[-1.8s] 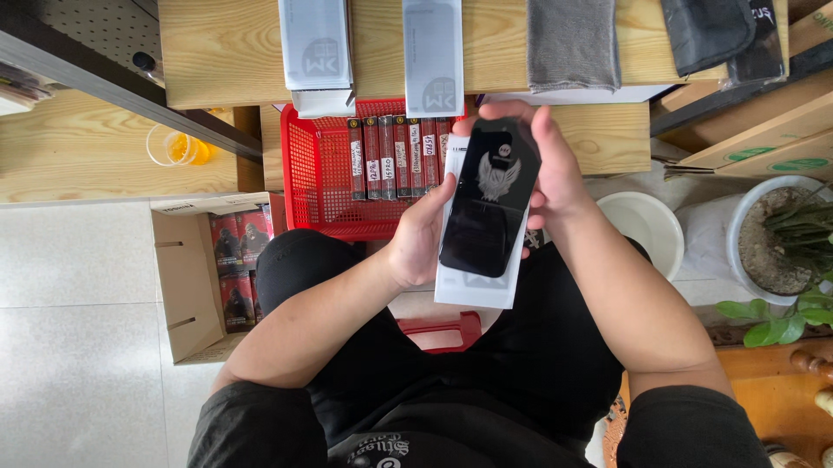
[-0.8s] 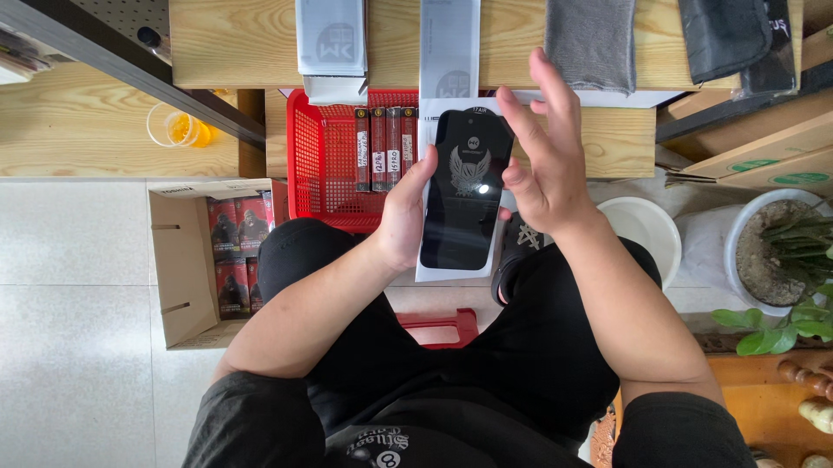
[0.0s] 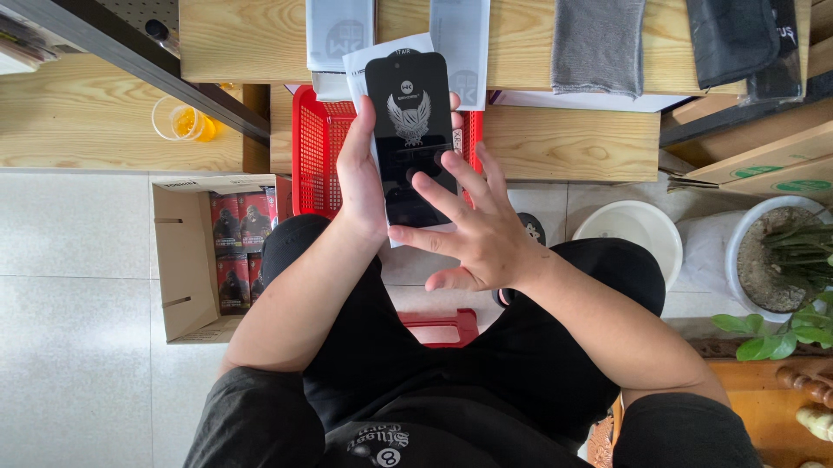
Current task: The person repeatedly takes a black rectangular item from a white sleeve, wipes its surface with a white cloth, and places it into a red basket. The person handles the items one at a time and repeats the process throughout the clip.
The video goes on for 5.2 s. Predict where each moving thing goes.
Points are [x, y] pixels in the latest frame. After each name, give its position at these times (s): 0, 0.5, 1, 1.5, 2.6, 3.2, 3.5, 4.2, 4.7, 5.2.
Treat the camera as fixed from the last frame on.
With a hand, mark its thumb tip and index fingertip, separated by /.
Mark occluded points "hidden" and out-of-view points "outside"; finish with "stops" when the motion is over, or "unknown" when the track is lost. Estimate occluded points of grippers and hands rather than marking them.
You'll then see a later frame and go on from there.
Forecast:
black screen protector: [413, 138] [469, 191] [454, 173] [432, 149] [481, 196] [450, 161] [475, 195] [474, 182] [472, 176] [405, 115]
white paper sleeve: [398, 138] [462, 193] [448, 178] [421, 153] [464, 198] [434, 174] [458, 200] [450, 191] [447, 186] [394, 141]
left hand: [363, 97]/[447, 94] [443, 144]/[487, 140] [423, 132]/[491, 139] [383, 108]/[468, 110] [451, 158]/[477, 134] [404, 122]/[480, 122] [460, 158]/[497, 138] [442, 159]/[506, 169] [435, 139]/[467, 129] [353, 87]/[436, 80]
right hand: [431, 289]/[388, 234] [502, 203]/[472, 136] [473, 246]/[454, 171] [435, 290]/[390, 243] [534, 187]/[525, 101] [446, 260]/[410, 200] [492, 225]/[473, 148] [529, 184]/[530, 97] [533, 186]/[521, 96] [483, 224]/[454, 156]

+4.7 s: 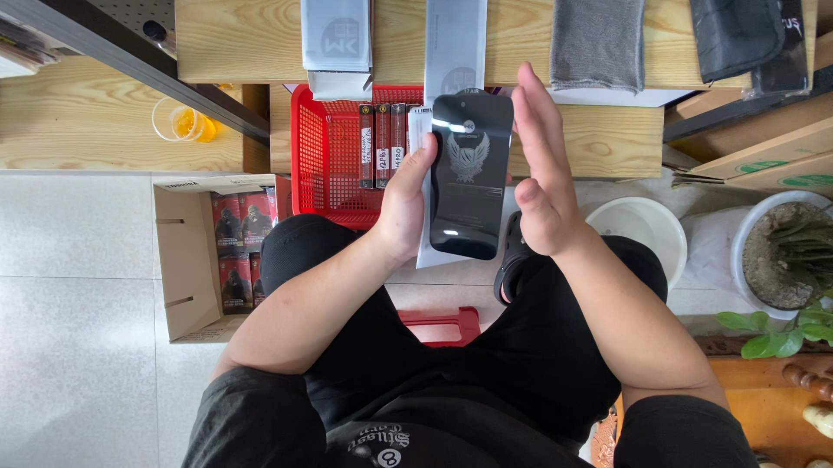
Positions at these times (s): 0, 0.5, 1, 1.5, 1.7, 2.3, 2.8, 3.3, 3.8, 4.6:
black screen protector: [469, 175] [399, 116] [375, 105] [376, 116] [374, 116] [403, 125] [472, 170] [492, 170] [505, 173] [542, 177]
white paper sleeve: [444, 186] [388, 142] [367, 132] [370, 143] [370, 142] [385, 144] [444, 163] [467, 180] [468, 176] [440, 159]
left hand: [430, 139]/[464, 128] [345, 88]/[430, 79] [316, 79]/[396, 49] [307, 84]/[399, 66] [302, 82]/[401, 70] [362, 97]/[398, 81] [463, 168]/[448, 77] [516, 233]/[487, 113] [512, 222]/[482, 113] [464, 149]/[445, 89]
right hand: [528, 187]/[515, 95] [478, 226]/[448, 156] [450, 268]/[414, 204] [472, 251]/[440, 187] [477, 244]/[448, 174] [460, 274]/[420, 213] [505, 228]/[456, 171] [533, 181]/[514, 106] [543, 151]/[518, 95] [609, 139]/[529, 93]

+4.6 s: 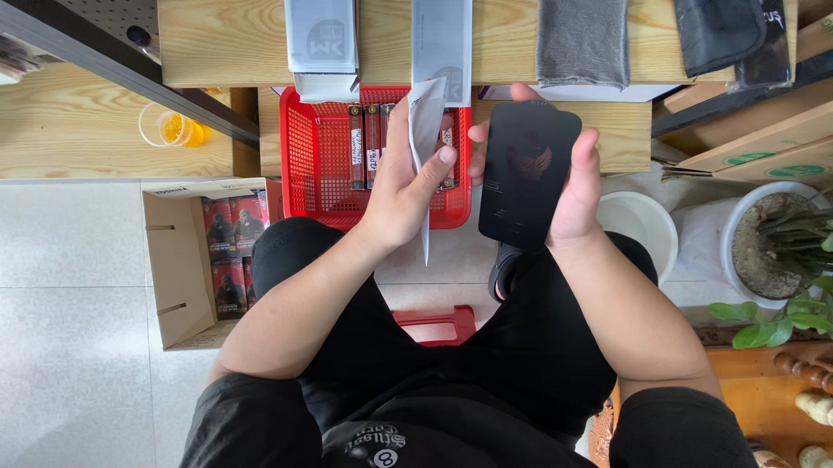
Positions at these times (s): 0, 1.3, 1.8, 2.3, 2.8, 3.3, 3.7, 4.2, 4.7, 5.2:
black screen protector: [527, 174] [527, 170] [536, 172] [545, 166] [575, 120] [551, 116] [546, 123] [514, 139] [470, 137] hidden
white paper sleeve: [426, 159] [423, 164] [429, 166] [436, 168] [446, 159] [448, 158] [449, 164] [460, 174] [448, 197] [452, 201]
left hand: [449, 148]/[429, 89] [424, 136]/[469, 127] [419, 129]/[484, 137] [432, 136]/[435, 105] [451, 150]/[458, 142] [459, 157]/[459, 145] [457, 160]/[459, 148] [475, 170]/[475, 154] [460, 152]/[456, 177] [464, 143]/[472, 163]
right hand: [592, 135]/[513, 91] [590, 122]/[512, 86] [606, 126]/[516, 95] [618, 127]/[549, 66] [677, 97]/[651, 38] [646, 89]/[625, 55] [628, 90]/[607, 60] [573, 105]/[590, 74] [472, 159]/[473, 117] [469, 166]/[469, 141]

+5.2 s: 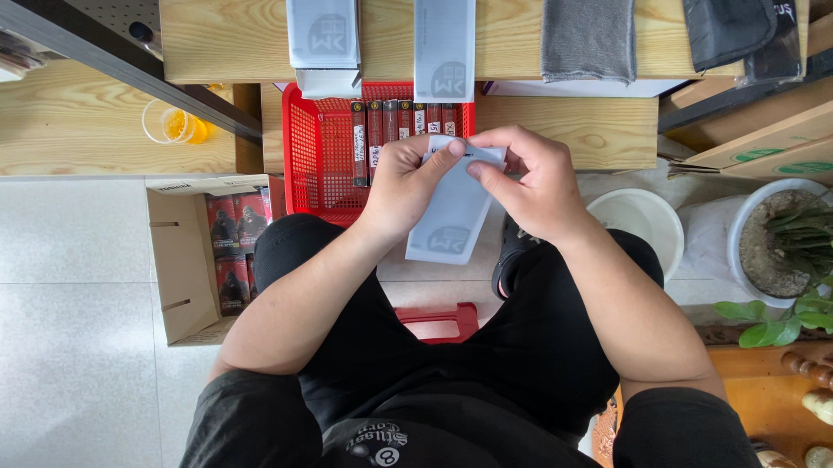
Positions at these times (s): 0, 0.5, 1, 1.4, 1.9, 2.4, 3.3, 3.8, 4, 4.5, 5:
white paper sleeve: [454, 199] [461, 194] [466, 192] [428, 159] [436, 157] [467, 189] [380, 128] [341, 24] outside stops
left hand: [466, 140]/[474, 160] [469, 141]/[474, 141] [482, 168]/[480, 156] [410, 107]/[409, 125] [416, 119]/[424, 140] [465, 159]/[447, 179] [305, 55]/[319, 88] [347, 65]/[331, 28] [305, 34]/[303, 3] [333, 26]/[306, 4] [338, 27]/outside
right hand: [471, 163]/[471, 138] [480, 155]/[483, 137] [494, 149]/[491, 130] [424, 231]/[424, 238] [417, 221]/[411, 227] [519, 131]/[509, 165] [418, 191]/[422, 213] [449, 116]/[440, 135] [460, 86]/[472, 115] [457, 80]/[463, 94] [481, 84]/[481, 83]

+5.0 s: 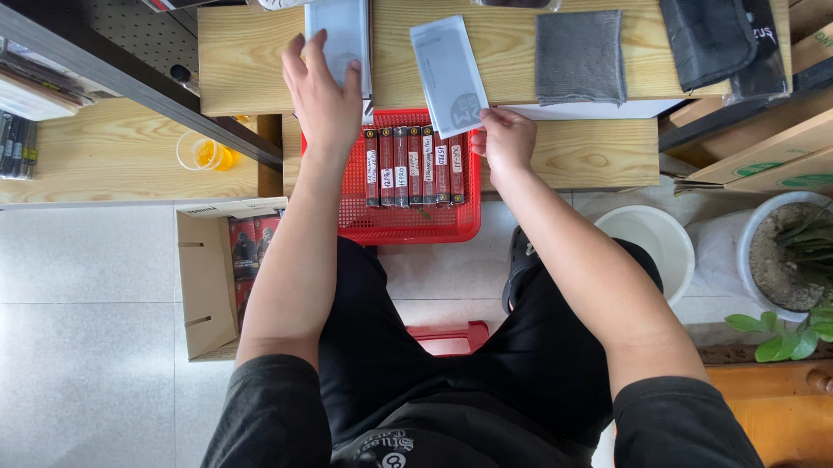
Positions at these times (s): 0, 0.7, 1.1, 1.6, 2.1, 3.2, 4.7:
white paper sleeve: [449, 77] [439, 77] [465, 75] [399, 139] [439, 173] [441, 169] [501, 227]
black screen protector: hidden hidden hidden hidden hidden [435, 80] [522, 154]
left hand: [351, 64]/[323, 33] [423, 144]/[417, 129] [434, 148]/[426, 141] [370, 100]/[434, 98] [373, 122]/[482, 145] [454, 142]/[472, 137] [507, 213]/[529, 209]
right hand: [482, 109]/[481, 109] [465, 116]/[464, 116] [486, 113]/[482, 113] [440, 199]/[425, 193] [427, 231]/[431, 232] [441, 216]/[429, 203] [565, 125]/[499, 113]

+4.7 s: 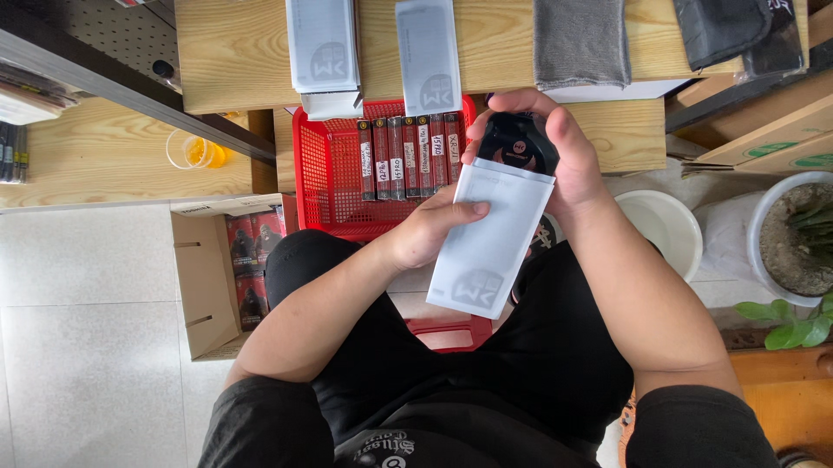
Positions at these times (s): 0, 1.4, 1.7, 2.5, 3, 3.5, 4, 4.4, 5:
white paper sleeve: [489, 239] [466, 223] [451, 208] [401, 176] [402, 175] [435, 198] [398, 171] [403, 177] [437, 203]
black screen protector: [517, 148] [472, 207] [455, 193] [402, 156] [407, 159] [446, 190] [402, 154] [413, 163] [450, 196]
left hand: [502, 212]/[526, 207] [444, 163]/[512, 183] [417, 143]/[493, 145] [348, 111]/[405, 100] [361, 112]/[426, 119] [411, 140]/[472, 154] [347, 109]/[429, 114] [362, 115]/[436, 112] [419, 145]/[488, 162]
right hand: [562, 116]/[492, 104] [521, 107]/[458, 116] [507, 134]/[472, 83] [422, 257]/[384, 198] [424, 255]/[388, 200] [486, 176]/[450, 113] [413, 293]/[370, 240] [421, 262]/[380, 214] [486, 191]/[448, 124]

